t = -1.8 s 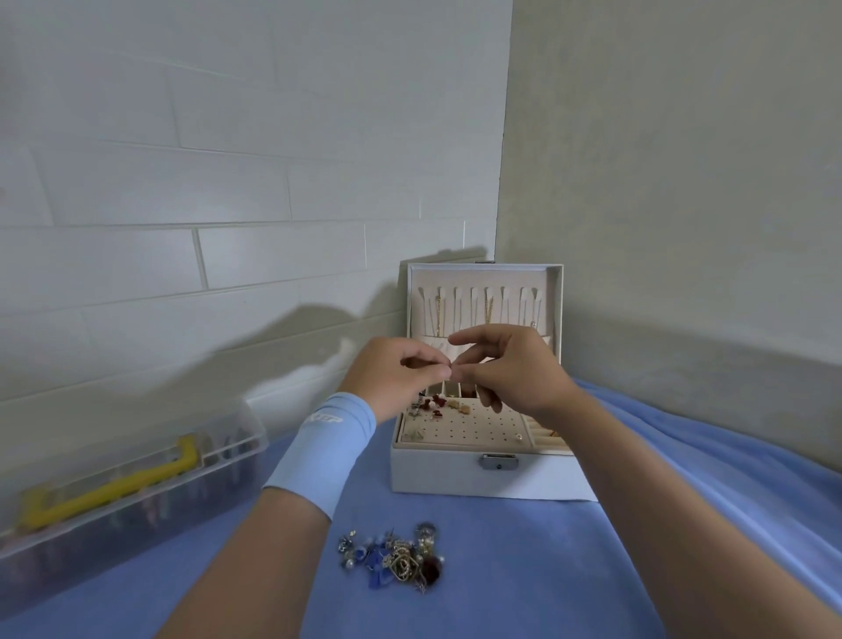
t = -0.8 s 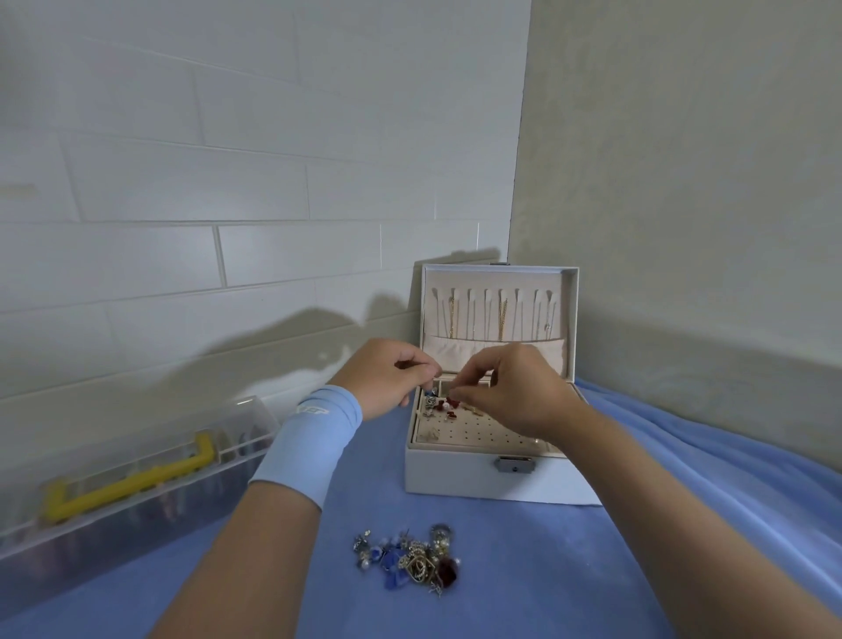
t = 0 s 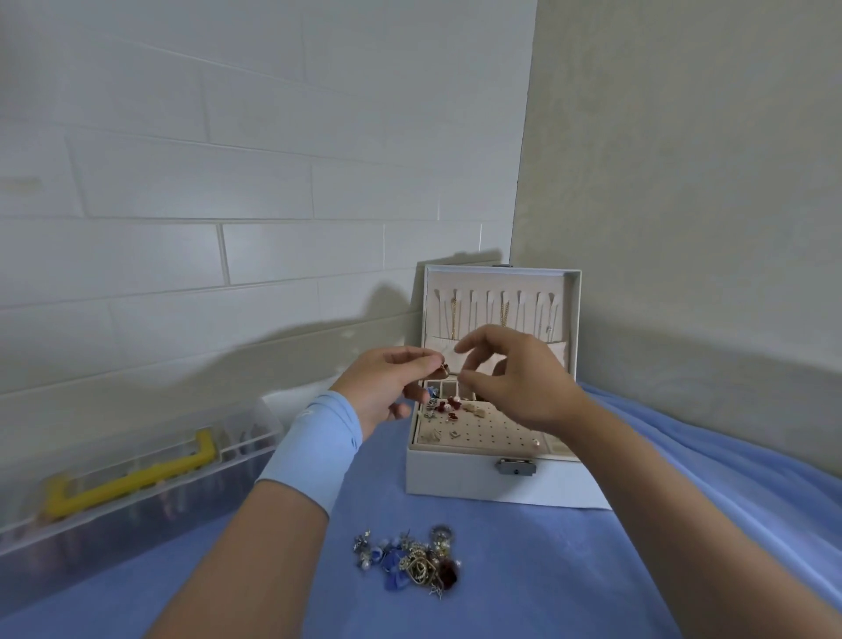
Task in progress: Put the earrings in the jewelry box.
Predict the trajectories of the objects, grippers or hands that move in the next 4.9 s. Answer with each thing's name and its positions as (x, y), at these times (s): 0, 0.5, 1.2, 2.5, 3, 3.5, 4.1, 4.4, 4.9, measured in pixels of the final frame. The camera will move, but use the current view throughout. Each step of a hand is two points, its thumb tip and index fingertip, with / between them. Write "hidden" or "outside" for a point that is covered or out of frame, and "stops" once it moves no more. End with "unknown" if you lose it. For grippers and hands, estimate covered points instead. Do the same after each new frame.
red flower earring: (443, 369) (461, 352) (450, 377) (451, 417) stops
silver ring: (441, 535) (441, 535) (441, 535) (441, 535) (441, 535) (459, 478) (481, 415) (534, 380) (556, 401)
gold and pearl earring: hidden hidden hidden hidden hidden hidden (446, 552) (462, 479) (507, 384)
left hand: (441, 360)/(444, 361) (459, 355)/(467, 363) (441, 370)/(455, 380) (439, 408)/(454, 406) (423, 426)/(425, 426) (422, 517)/(425, 514) (454, 547)/(448, 533) (467, 460)/(473, 466) (508, 360)/(513, 387)
right hand: (457, 374)/(457, 356) (467, 352)/(466, 348) (470, 380)/(469, 385) (457, 409)/(458, 422) (448, 453)/(433, 462) (461, 522)/(456, 508) (487, 419)/(487, 407) (534, 382)/(536, 380) (559, 402)/(559, 398)

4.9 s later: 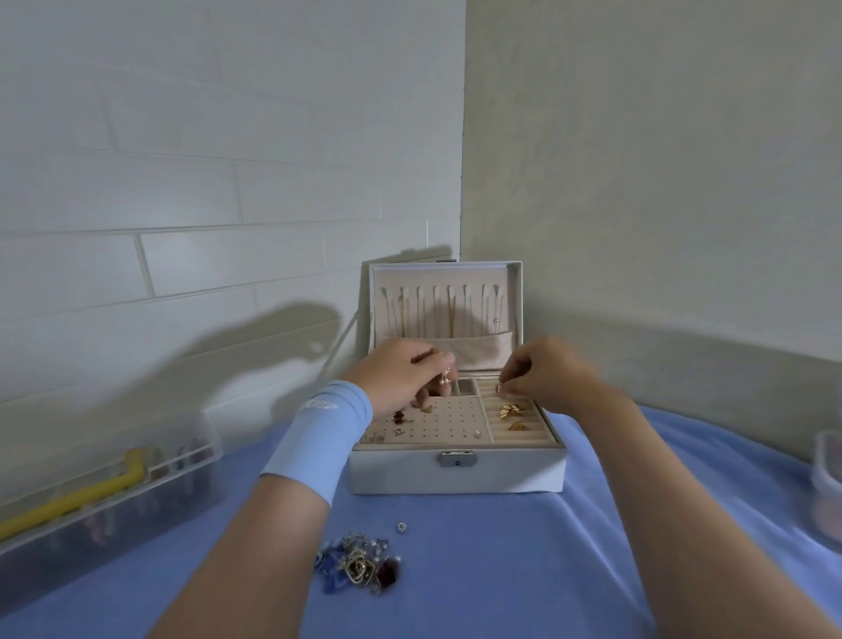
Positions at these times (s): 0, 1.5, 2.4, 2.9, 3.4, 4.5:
gold and pearl earring: (446, 378) (427, 357) (420, 374) (427, 395) (433, 399) hidden
round crystal stud earring: (401, 527) (401, 527) (401, 527) (401, 527) (401, 527) (388, 499)
left hand: (445, 355)/(452, 380) (424, 355)/(427, 360) (409, 373)/(427, 380) (412, 400)/(430, 405) (415, 400)/(430, 398) (357, 488)/(359, 498)
right hand: (504, 391)/(503, 387) (427, 361)/(429, 356) (441, 379)/(440, 376) (440, 386)/(440, 393) (446, 382)/(430, 391) (397, 493)/(388, 494)

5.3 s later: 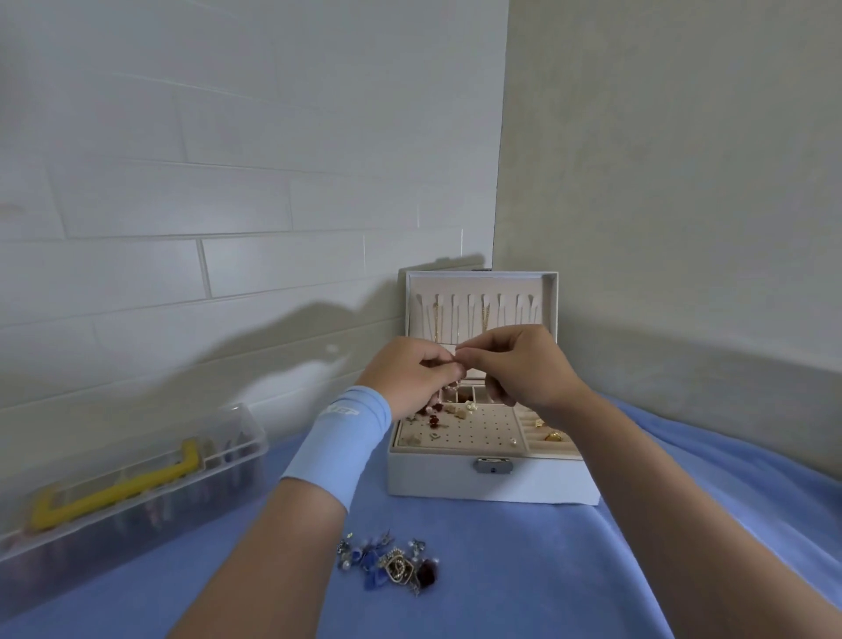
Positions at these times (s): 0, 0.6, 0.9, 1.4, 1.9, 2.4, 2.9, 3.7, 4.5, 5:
round crystal stud earring: (457, 353) (471, 369) (487, 410) (458, 416) (455, 423) stops
thin silver ring: (451, 378) (452, 380) (450, 381) (435, 378) (434, 371) (454, 368) (490, 355) (538, 385) hidden hidden
left hand: (460, 365)/(458, 383) (453, 373)/(461, 382) (443, 375)/(459, 377) (432, 372)/(441, 374) (433, 369)/(438, 369) (453, 358)/(455, 359) (481, 349)/(489, 356) (530, 388)/(534, 384) (444, 400)/(454, 407) (399, 427)/(405, 429)
right hand: (462, 354)/(462, 359) (476, 371)/(474, 371) (488, 414)/(487, 411) (463, 411)/(456, 413) (459, 419)/(452, 422) (459, 380)/(456, 361) (489, 363)/(491, 354) (537, 392)/(532, 390) (462, 410)/(459, 409) (422, 408)/(418, 414)

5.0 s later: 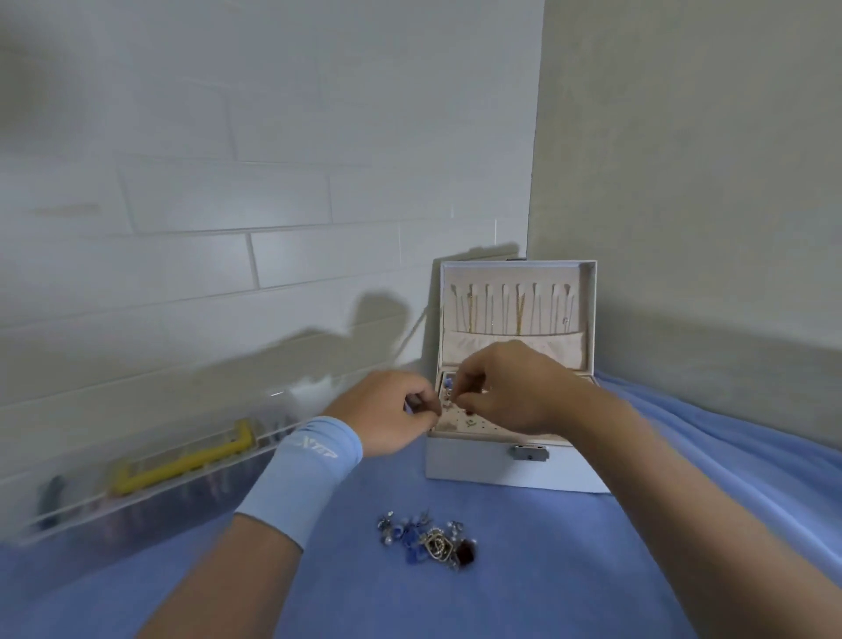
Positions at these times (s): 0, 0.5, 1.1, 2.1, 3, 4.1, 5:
small silver crystal earring: hidden (411, 522) (424, 447) (511, 383) (504, 352) (519, 390) (517, 412)
small silver crystal earring: hidden hidden hidden hidden (499, 352) (488, 358) (474, 359)
left hand: (435, 414)/(441, 416) (387, 526)/(390, 516) (414, 475)/(418, 452) (464, 387)/(505, 402) (502, 354)/(505, 359) (483, 352)/(493, 364) (469, 348)/(480, 354)
right hand: (458, 395)/(454, 401) (429, 516)/(414, 516) (439, 444)/(434, 450) (512, 378)/(506, 370) (503, 362)/(497, 350) (519, 388)/(515, 387) (518, 405)/(516, 407)

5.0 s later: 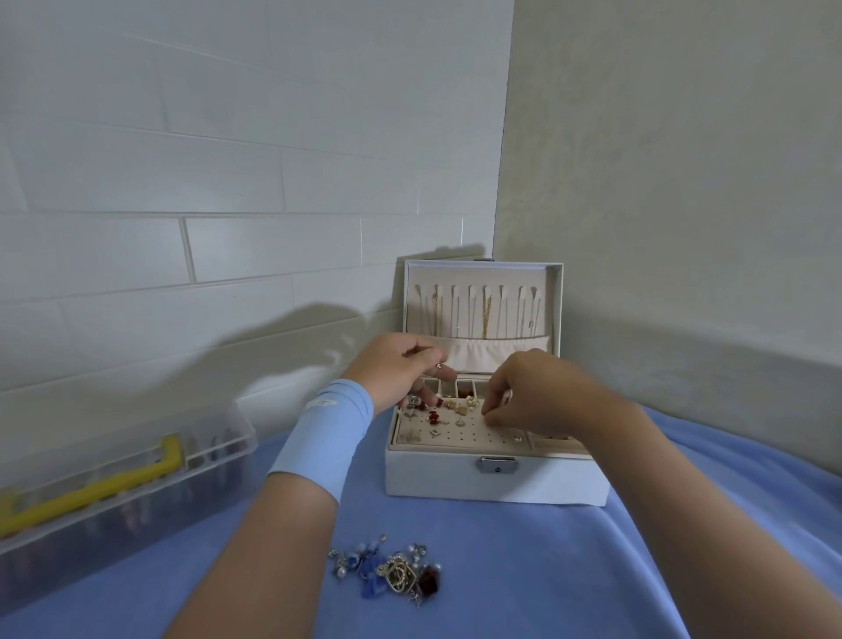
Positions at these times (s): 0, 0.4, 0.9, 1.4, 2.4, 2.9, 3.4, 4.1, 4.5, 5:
small silver crystal earring: (441, 364) (449, 364) (456, 356) (458, 351) (495, 423) stops
small pearl stud earring: hidden hidden (383, 538) (383, 538) (383, 538) (383, 538) (383, 538) (410, 501) (418, 399) (449, 356)
left hand: (436, 352)/(447, 358) (447, 352)/(458, 353) (449, 351)/(461, 357) (449, 351)/(458, 349) (487, 422)/(496, 417) (480, 412)/(485, 404) (371, 516)/(373, 520) (375, 498)/(380, 513) (399, 399)/(404, 399) (445, 352)/(440, 348)
right hand: (486, 412)/(484, 414) (475, 381)/(472, 376) (464, 356)/(462, 361) (466, 348)/(462, 354) (500, 417)/(498, 419) (489, 399)/(489, 404) (414, 523)/(399, 525) (418, 497)/(406, 501) (432, 399)/(422, 410) (453, 360)/(448, 362)

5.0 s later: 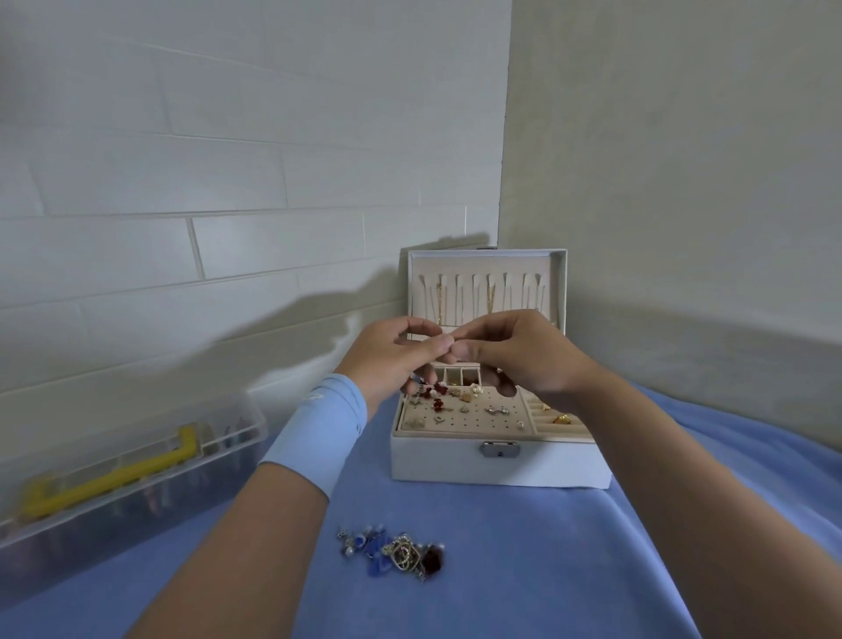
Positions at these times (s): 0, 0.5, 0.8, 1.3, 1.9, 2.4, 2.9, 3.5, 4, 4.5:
small pearl stud earring: (451, 344) (452, 360) (453, 411) (448, 412) (449, 365) (455, 343) (452, 331) (451, 335) (465, 379) (470, 407)
left hand: (447, 340)/(442, 336) (441, 357)/(450, 355) (432, 402)/(439, 401) (428, 400)/(441, 402) (436, 365)/(451, 350) (445, 341)/(456, 346) (444, 325)/(446, 322) (454, 332)/(459, 344) (456, 373)/(472, 373) (465, 398)/(478, 401)
right hand: (454, 347)/(449, 350) (458, 363)/(460, 366) (454, 408)/(448, 408) (452, 410)/(445, 410) (461, 371)/(449, 358) (459, 346)/(457, 340) (453, 335)/(460, 334) (449, 327)/(464, 343) (493, 377)/(496, 379) (487, 385)/(492, 393)

